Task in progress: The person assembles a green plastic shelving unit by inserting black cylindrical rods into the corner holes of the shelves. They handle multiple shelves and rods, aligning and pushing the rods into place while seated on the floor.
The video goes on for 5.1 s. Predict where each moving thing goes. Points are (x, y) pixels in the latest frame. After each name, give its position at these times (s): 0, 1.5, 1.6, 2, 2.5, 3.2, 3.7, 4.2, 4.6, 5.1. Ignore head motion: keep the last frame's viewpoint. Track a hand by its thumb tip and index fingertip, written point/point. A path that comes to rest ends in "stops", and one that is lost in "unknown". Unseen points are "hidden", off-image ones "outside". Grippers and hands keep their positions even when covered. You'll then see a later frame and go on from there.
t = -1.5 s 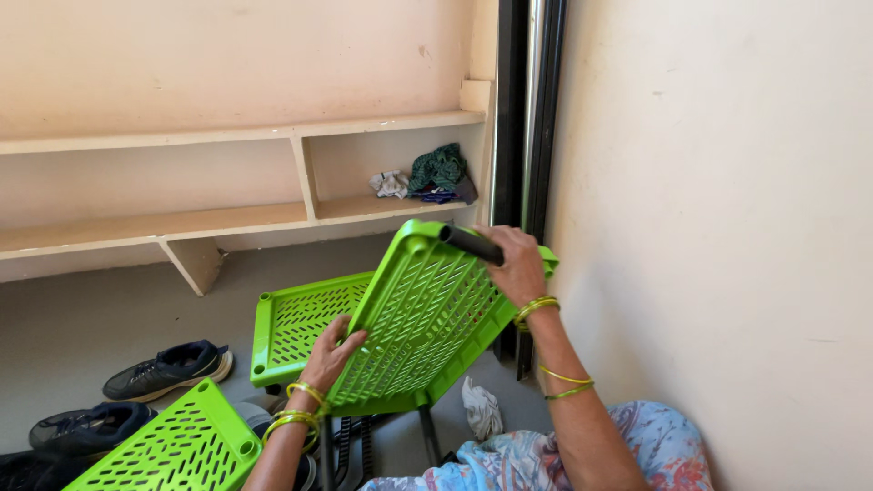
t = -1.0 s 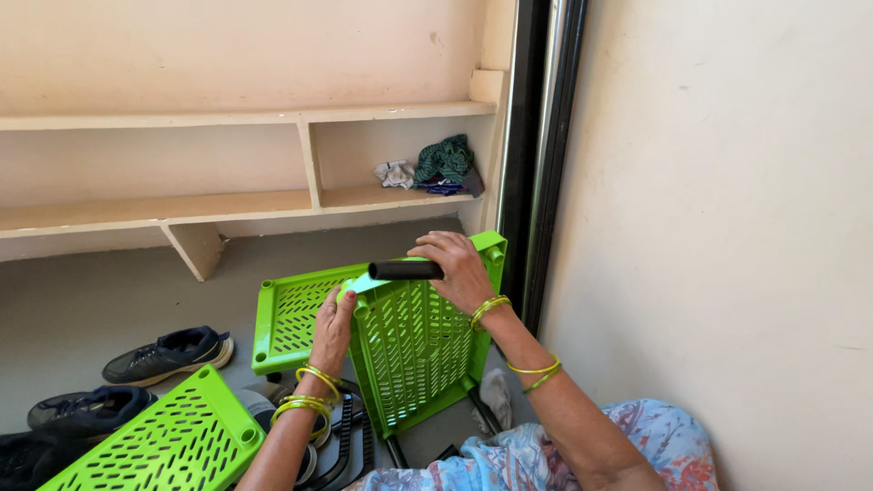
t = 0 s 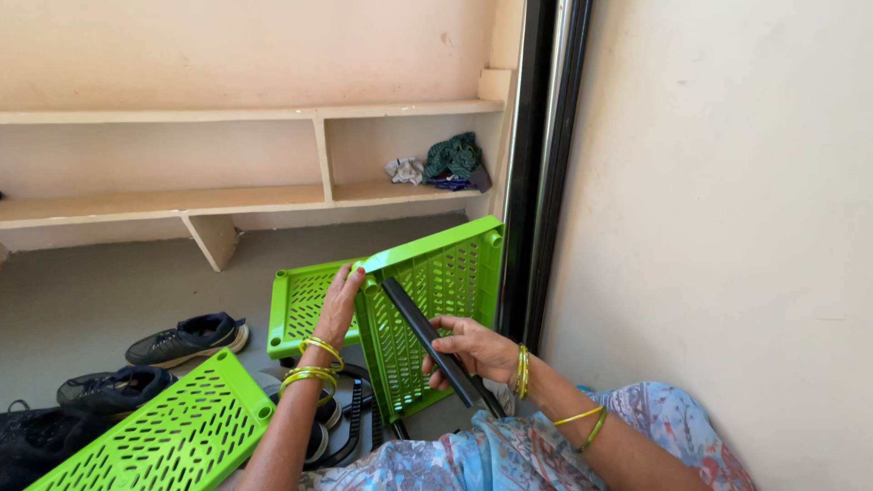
green perforated plastic shelf: (431, 316) (429, 310) (429, 308) (431, 311) (430, 311) (427, 313) (408, 317) (401, 312) stops
black cylindrical rod: (430, 341) (420, 349) (420, 347) (413, 349) (407, 352) (407, 338) (409, 316) (398, 317) (398, 311) (390, 317)
left hand: (357, 271)/(353, 263) (359, 269)/(370, 258) (358, 269)/(370, 259) (359, 270)/(370, 261) (353, 271)/(369, 264) (364, 271)/(366, 261) (341, 262)/(349, 262) (337, 265)/(348, 255) stops
right hand: (439, 341)/(425, 331) (404, 351)/(403, 329) (404, 350)/(403, 327) (397, 348)/(393, 327) (396, 351)/(389, 331) (421, 327)/(406, 296) (428, 354)/(416, 309) (416, 341)/(413, 311) (418, 342)/(415, 309) (413, 344)/(409, 318)

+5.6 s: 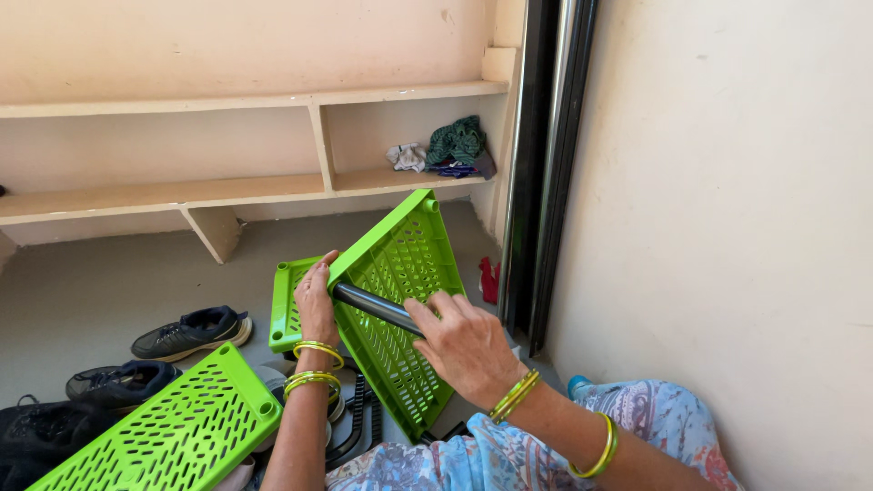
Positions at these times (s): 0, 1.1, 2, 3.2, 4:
green perforated plastic shelf: (398, 311) (396, 311) (396, 309) (372, 284) (329, 259)
black cylindrical rod: (387, 312) (383, 311) (389, 314) (370, 317) (287, 369)
left hand: (323, 266)/(337, 254) (314, 270)/(331, 257) (315, 274)/(329, 258) (309, 252)/(306, 242) (225, 262)/(220, 249)
right hand: (416, 345)/(411, 303) (414, 345)/(417, 312) (418, 345)/(426, 313) (442, 419)/(436, 409) (433, 430)/(434, 427)

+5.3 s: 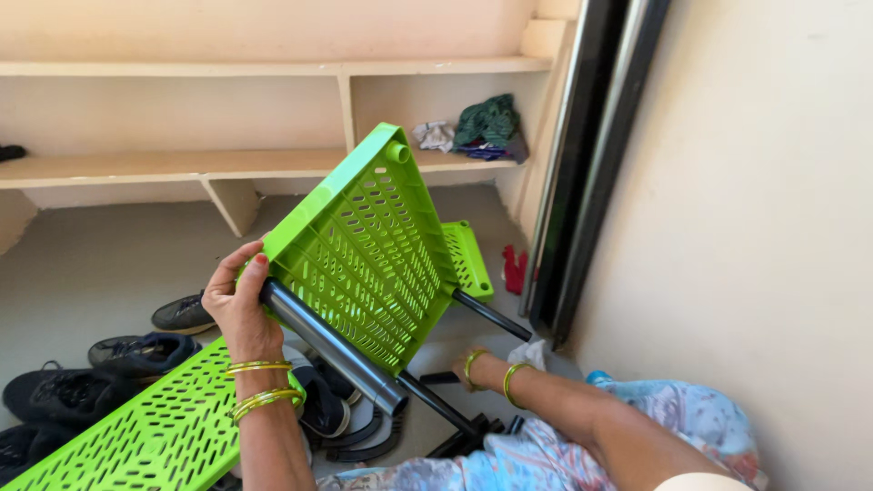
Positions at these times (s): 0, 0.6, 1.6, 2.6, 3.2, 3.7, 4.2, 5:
green perforated plastic shelf: (362, 252) (410, 306) (435, 319) (440, 313) (430, 312) (443, 310) (440, 307) (446, 315)
black cylindrical rod: (334, 346) (377, 378) (422, 370) (430, 368) (420, 373) (434, 374) (437, 373) (451, 391)
black cylindrical rod: (445, 378) (461, 326) (534, 301) (519, 283) (506, 318) (481, 292) (512, 259) (550, 248)
left hand: (259, 256)/(254, 243) (319, 291)/(314, 275) (390, 273)/(372, 254) (387, 268)/(384, 253) (397, 270)/(383, 250) (437, 271)/(423, 250) (437, 274)/(427, 240) (449, 294)/(442, 259)
right hand: (474, 382)/(469, 374) (492, 311)/(483, 290) (509, 292)/(502, 261) (562, 240)/(554, 248) (497, 279)/(485, 262) (464, 295)/(450, 259) (516, 275)/(511, 249) (540, 255)/(539, 231)

